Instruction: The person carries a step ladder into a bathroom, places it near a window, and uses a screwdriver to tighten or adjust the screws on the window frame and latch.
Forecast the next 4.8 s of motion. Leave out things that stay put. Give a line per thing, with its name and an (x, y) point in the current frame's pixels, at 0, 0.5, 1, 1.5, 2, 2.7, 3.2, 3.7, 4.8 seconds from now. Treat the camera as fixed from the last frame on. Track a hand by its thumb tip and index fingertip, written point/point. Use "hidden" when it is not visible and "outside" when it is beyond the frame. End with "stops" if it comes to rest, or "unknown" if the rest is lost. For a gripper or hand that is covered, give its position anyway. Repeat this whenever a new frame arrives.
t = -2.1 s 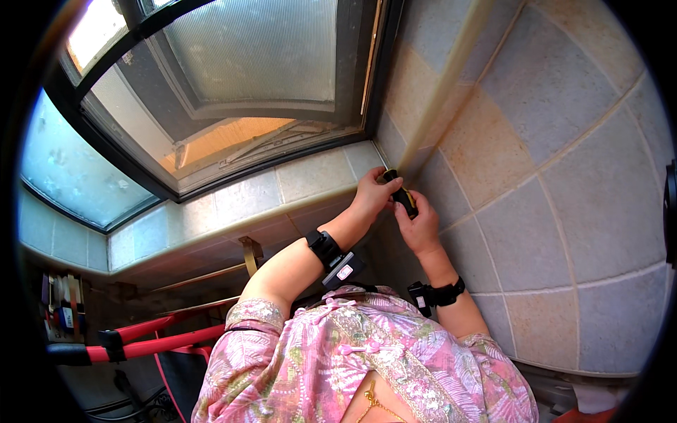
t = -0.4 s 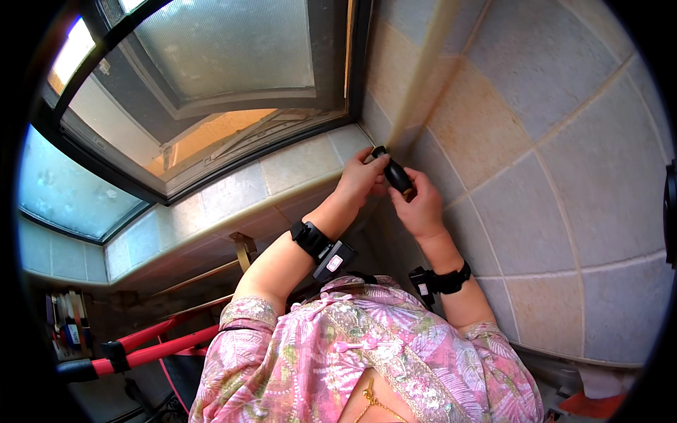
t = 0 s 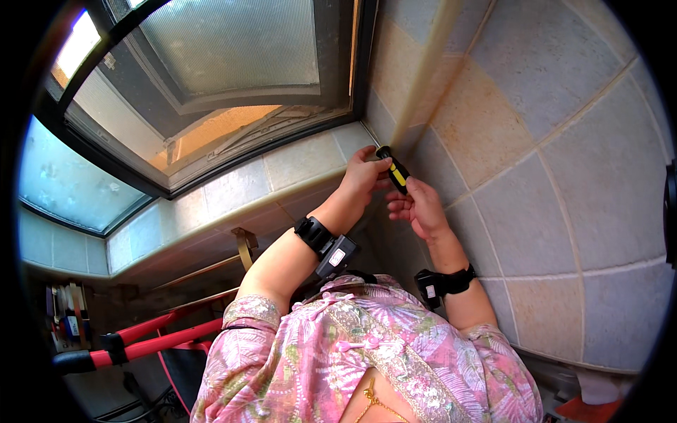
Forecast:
right hand: (404, 185)/(397, 180) (406, 183)/(402, 176) (401, 187)/(409, 168) (395, 190)/(403, 173) (394, 193)/(407, 173) (400, 183)/(400, 174) (398, 183)/(402, 172) (392, 184)/(401, 166) (398, 182)/(397, 174)

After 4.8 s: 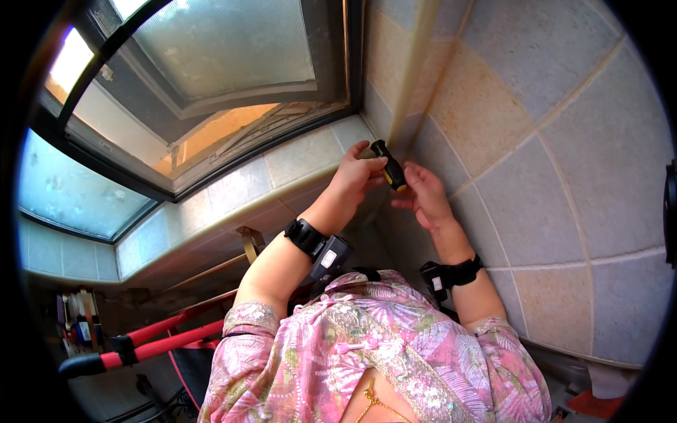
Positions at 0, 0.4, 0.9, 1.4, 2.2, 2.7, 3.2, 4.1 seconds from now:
black and yellow screwdriver: (382, 153) (380, 154) (377, 154) (367, 166) (298, 164) stops
left hand: (385, 156)/(369, 145) (388, 157)/(368, 143) (388, 158)/(368, 144) (364, 176)/(356, 151) (299, 182)/(296, 147) stops
right hand: (401, 177)/(400, 168) (392, 177)/(397, 168) (388, 181)/(393, 170) (381, 185)/(378, 185) (369, 112)/(378, 104) (374, 110)/(383, 107) (383, 106)/(392, 107) (381, 106)/(387, 106)

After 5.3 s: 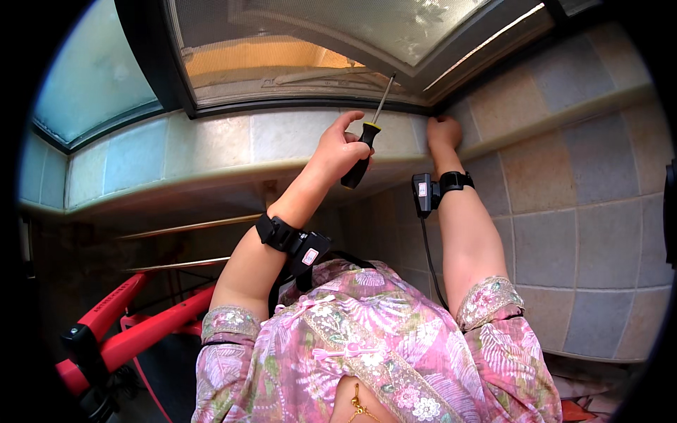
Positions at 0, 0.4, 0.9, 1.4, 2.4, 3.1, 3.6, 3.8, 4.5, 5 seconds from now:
black and yellow screwdriver: (368, 134) (368, 135) (370, 136) (371, 136) (417, 167) (422, 161) stops
left hand: (362, 152)/(362, 117) (362, 152)/(362, 118) (369, 151)/(364, 119) (364, 152)/(365, 118) (420, 172)/(412, 163) (426, 167)/(421, 166) (430, 167)/(423, 167) stops
right hand: (432, 117)/(437, 119) (432, 116)/(435, 122) (435, 118)/(438, 122) (434, 118)/(438, 122) (422, 186)/(411, 183) (430, 181)/(420, 177) (431, 180)/(422, 177) stops

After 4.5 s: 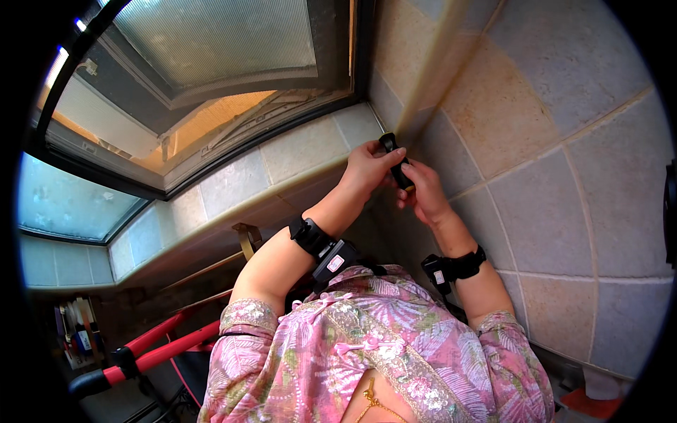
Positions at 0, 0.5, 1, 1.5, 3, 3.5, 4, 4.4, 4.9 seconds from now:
left hand: (402, 150)/(397, 153) (400, 153)/(393, 155) (401, 151)/(393, 153) (399, 153)/(393, 155) (401, 157)/(390, 155) (364, 125)/(352, 117) (354, 116)/(351, 101) stops

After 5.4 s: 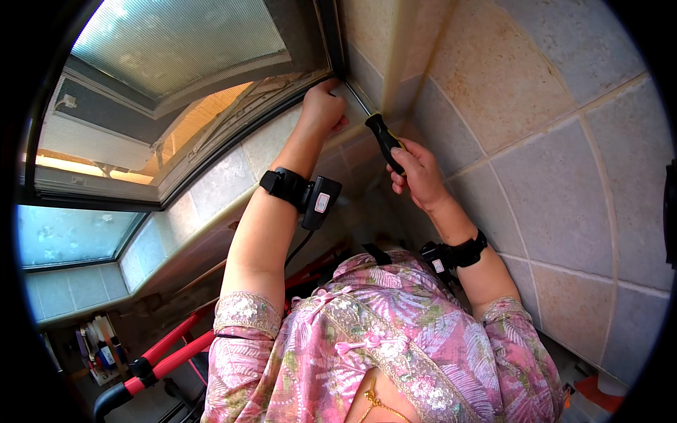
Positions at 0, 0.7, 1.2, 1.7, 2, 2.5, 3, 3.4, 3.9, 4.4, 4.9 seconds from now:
left hand: (338, 101)/(338, 82) (337, 101)/(339, 81) (338, 102)/(340, 81) (339, 101)/(340, 79) (339, 100)/(340, 79) (345, 98)/(342, 79) (342, 98)/(342, 77) (383, 108)/(368, 95) (394, 117)/(362, 107) (393, 123)/(367, 106) (395, 122)/(368, 108)

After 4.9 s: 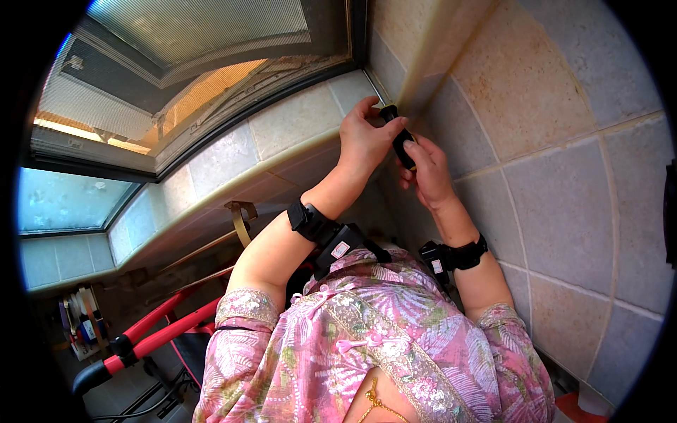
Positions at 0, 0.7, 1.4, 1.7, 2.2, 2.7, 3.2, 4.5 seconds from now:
black and yellow screwdriver: (391, 118) (392, 116) (398, 116) (399, 115) (396, 114) (393, 116) (392, 117) (315, 132)
left hand: (401, 120)/(376, 103) (404, 116)/(379, 110) (406, 115)/(389, 107) (403, 118)/(395, 107) (407, 118)/(394, 107) (405, 121)/(382, 105) (400, 123)/(384, 107) (327, 133)/(322, 117)
right hand: (407, 143)/(396, 142) (401, 143)/(399, 133) (405, 148)/(413, 128) (425, 143)/(406, 145) (420, 146)/(418, 131) (410, 153)/(418, 128) (406, 155)/(408, 139) (376, 97)/(377, 91)

